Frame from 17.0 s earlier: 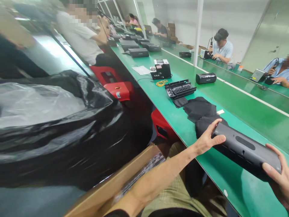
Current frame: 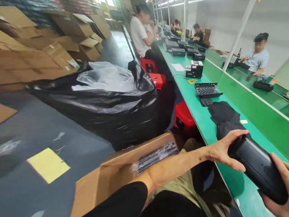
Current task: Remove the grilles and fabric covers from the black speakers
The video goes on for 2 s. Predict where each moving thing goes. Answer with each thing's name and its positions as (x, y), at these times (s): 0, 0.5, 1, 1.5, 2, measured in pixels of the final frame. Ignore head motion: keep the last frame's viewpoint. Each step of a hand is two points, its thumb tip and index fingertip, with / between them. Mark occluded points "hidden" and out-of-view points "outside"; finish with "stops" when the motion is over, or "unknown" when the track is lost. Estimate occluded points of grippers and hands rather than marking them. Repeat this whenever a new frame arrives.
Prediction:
black cylindrical speaker: (258, 169) (263, 170) (265, 173) (261, 169) (258, 181)
left hand: (248, 183)/(251, 133) (239, 169)/(240, 133) (237, 165)/(240, 135) (235, 161)/(237, 133) (241, 160)/(237, 142)

